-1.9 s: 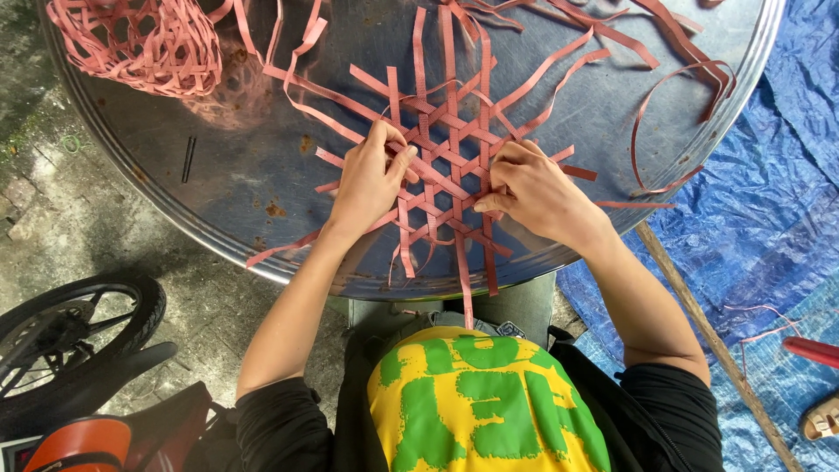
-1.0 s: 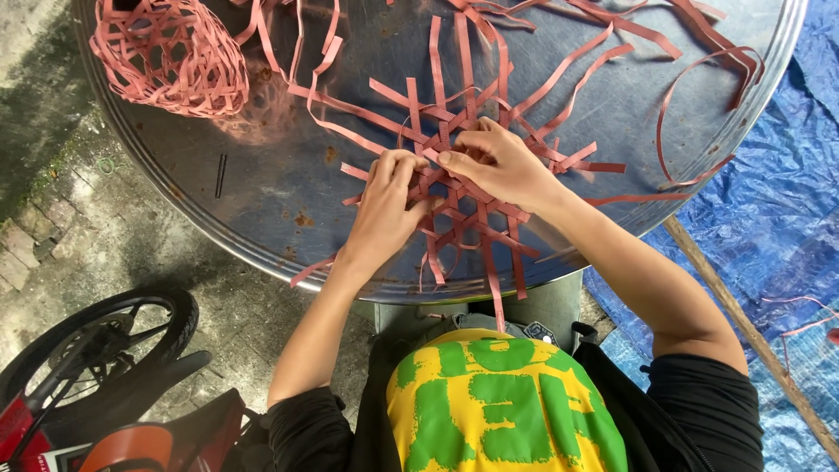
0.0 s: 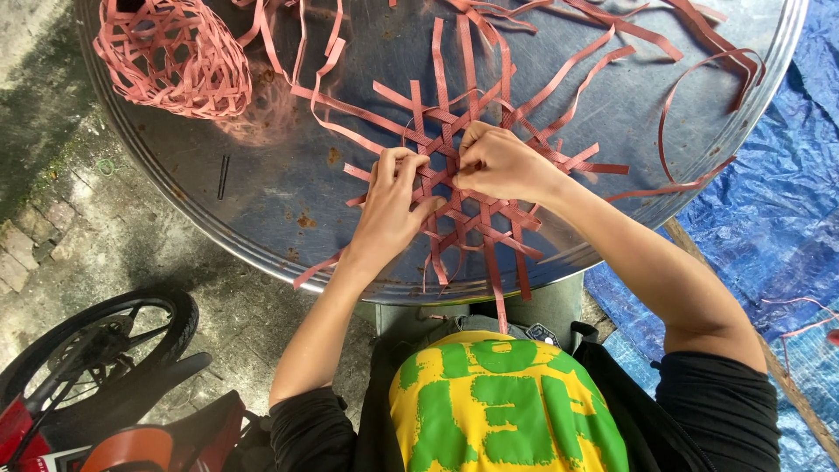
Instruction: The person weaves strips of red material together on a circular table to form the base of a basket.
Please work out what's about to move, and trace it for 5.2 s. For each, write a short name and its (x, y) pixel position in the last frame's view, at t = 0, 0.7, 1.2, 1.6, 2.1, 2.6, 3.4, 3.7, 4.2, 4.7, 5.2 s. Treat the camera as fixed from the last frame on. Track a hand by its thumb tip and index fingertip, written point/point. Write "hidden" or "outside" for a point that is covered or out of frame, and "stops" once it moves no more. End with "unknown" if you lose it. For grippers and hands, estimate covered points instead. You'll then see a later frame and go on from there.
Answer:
flat woven lattice of red strips: (456, 182) (457, 179) (457, 178) (456, 177) (454, 177) (452, 173) (465, 163) (457, 167) (455, 167) (454, 161) (455, 157)
left hand: (445, 204)/(428, 166) (449, 202)/(424, 150) (451, 206)/(425, 152) (449, 206)/(424, 153) (449, 207)/(426, 154) (448, 202)/(427, 159) (515, 244)/(535, 210) (503, 251)/(523, 216) (492, 256)/(515, 220) (481, 250)/(499, 201) (470, 226)/(487, 193)
right hand: (454, 183)/(467, 188) (467, 187)/(480, 186) (451, 184)/(468, 183) (463, 183)/(475, 186) (458, 180)/(476, 184) (452, 186)/(467, 172) (588, 270)/(580, 253) (578, 253)/(575, 238) (579, 226)/(581, 211) (592, 220)/(601, 213) (533, 239)/(530, 228)

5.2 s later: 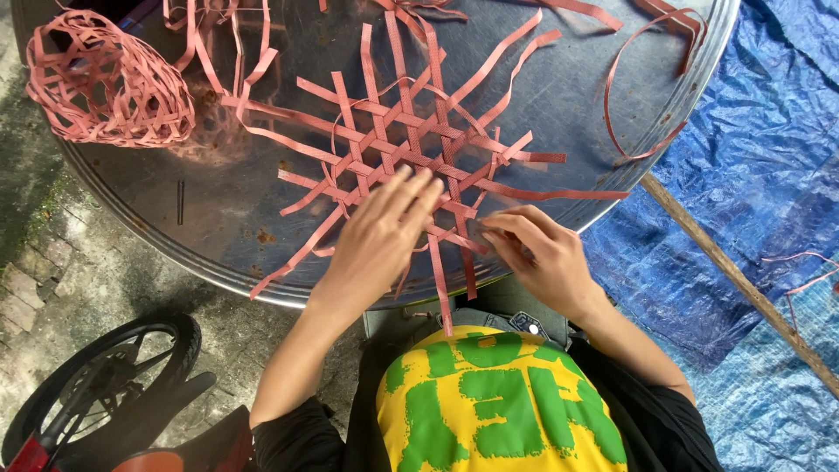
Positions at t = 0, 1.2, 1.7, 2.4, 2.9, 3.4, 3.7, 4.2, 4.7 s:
left hand: (426, 223)/(437, 189) (443, 257)/(431, 216) (439, 260)/(436, 213) (431, 251)/(440, 221) (436, 251)/(449, 234) (435, 250)/(441, 228) (435, 252)/(440, 229) (434, 253)/(436, 243) (435, 256)/(437, 244)
right hand: (488, 230)/(483, 219) (468, 218)/(461, 195) (477, 221)/(471, 216) (478, 269)/(466, 258) (478, 268)/(466, 261) (486, 258)/(475, 254) (487, 248)/(474, 243) (468, 237)/(455, 237) (449, 228)/(451, 223)

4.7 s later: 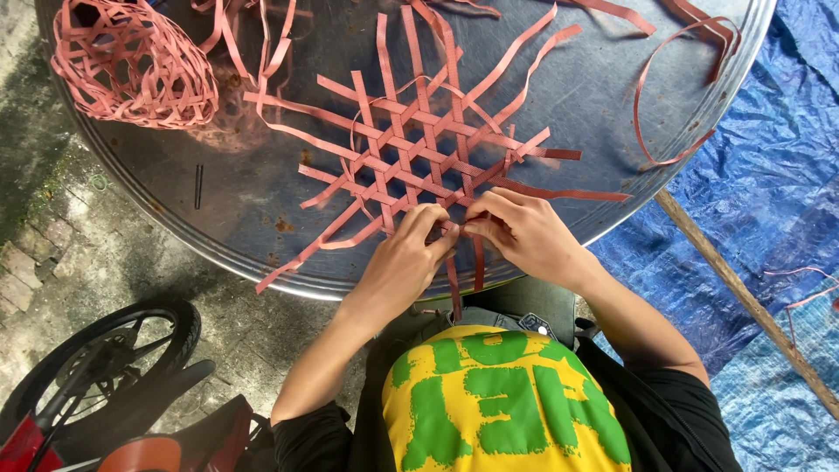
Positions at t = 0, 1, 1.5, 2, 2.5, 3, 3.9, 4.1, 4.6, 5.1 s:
flat woven lattice of red strips: (417, 153) (419, 152) (421, 152) (418, 156) (415, 159) (416, 161) (397, 152) (394, 151) (394, 153) (407, 146)
left hand: (449, 250)/(451, 238) (452, 248)/(456, 226) (447, 249)/(458, 223) (446, 252)/(424, 198) (447, 256)/(431, 201) (446, 261)/(434, 206) (451, 232)/(447, 236) (446, 225)/(441, 232) (435, 218)/(432, 226) (458, 216)/(456, 213)
right hand: (466, 222)/(469, 217) (497, 240)/(488, 238) (498, 240)/(493, 237) (493, 240)/(489, 240) (475, 217)/(477, 216) (469, 207)/(478, 206) (463, 217)/(460, 214) (470, 207)/(461, 199) (458, 207)/(458, 203) (460, 223)/(467, 216)

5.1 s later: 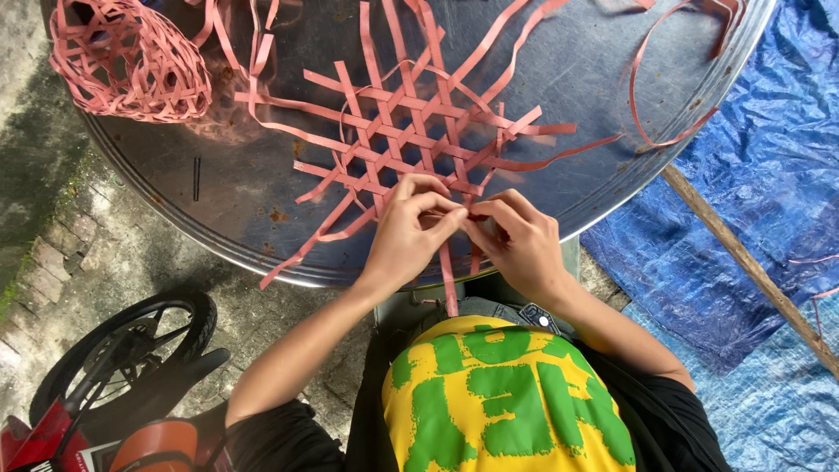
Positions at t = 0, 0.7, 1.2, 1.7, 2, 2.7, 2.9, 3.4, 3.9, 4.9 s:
flat woven lattice of red strips: (408, 142) (466, 135) (471, 137) (462, 145) (460, 150) (455, 152) (454, 152) (455, 154) stops
left hand: (460, 212)/(460, 209) (503, 204)/(526, 158) (510, 213)/(531, 159) (511, 182)/(520, 163) (504, 177)/(509, 172) (505, 175)/(512, 170) (502, 174)/(510, 168) (511, 175)/(509, 169) (511, 177)/(511, 168) (511, 186)/(520, 167)
right hand: (464, 219)/(470, 212) (555, 189)/(571, 177) (558, 183)/(555, 171) (544, 193)/(544, 183) (547, 208)/(538, 195) (543, 208)/(540, 208) (535, 199)/(534, 197) (541, 197)/(541, 198) (548, 206)/(546, 197) (560, 224)/(539, 211)

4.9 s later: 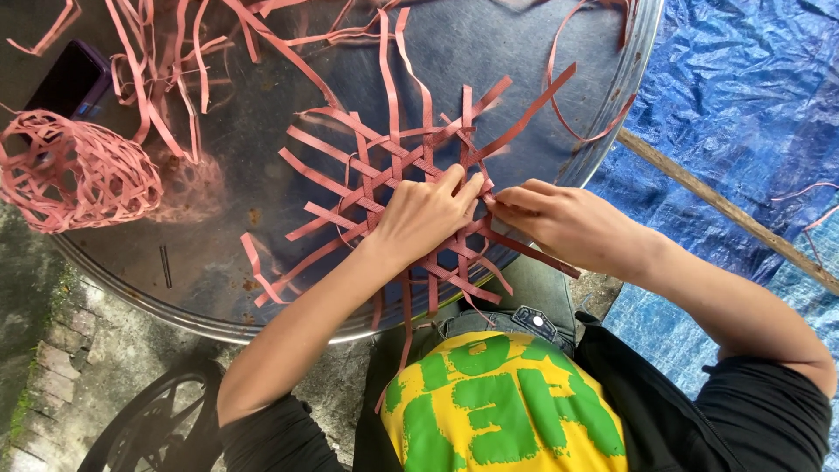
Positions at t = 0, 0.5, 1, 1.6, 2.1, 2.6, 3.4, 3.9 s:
left hand: (469, 196)/(473, 176) (472, 201)/(477, 184) (472, 198)/(473, 182) (471, 217)/(474, 178) (470, 218)/(474, 178) (475, 294)/(465, 234) (455, 282)/(452, 237) (453, 284)/(469, 253)
right hand: (522, 222)/(500, 214) (513, 230)/(491, 219) (509, 231)/(490, 217) (520, 221)/(497, 211) (527, 222)/(492, 207) (576, 245)/(555, 226) (509, 282)/(498, 278) (511, 285)/(494, 273)

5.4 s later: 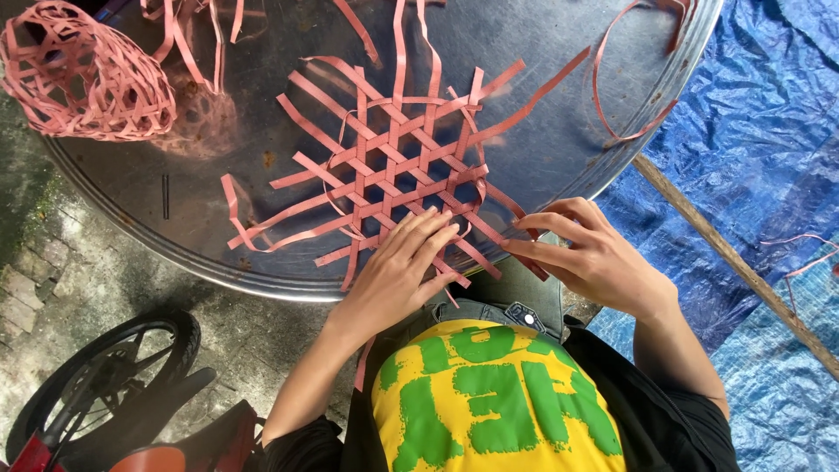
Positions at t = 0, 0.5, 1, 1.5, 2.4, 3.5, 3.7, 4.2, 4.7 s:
left hand: (457, 274)/(460, 228) (427, 256)/(435, 222) (433, 254)/(449, 230) (433, 257)/(435, 216) (430, 258)/(407, 215) (438, 253)/(407, 197) (440, 253)/(408, 204) (441, 246)/(410, 209) (431, 230)/(410, 207)
right hand: (534, 256)/(506, 247) (492, 280)/(482, 266) (499, 262)/(487, 260) (479, 246)/(474, 260) (455, 235)/(417, 241) (426, 219)/(437, 223) (440, 224)/(458, 235) (445, 228)/(457, 240) (455, 227)/(453, 238)

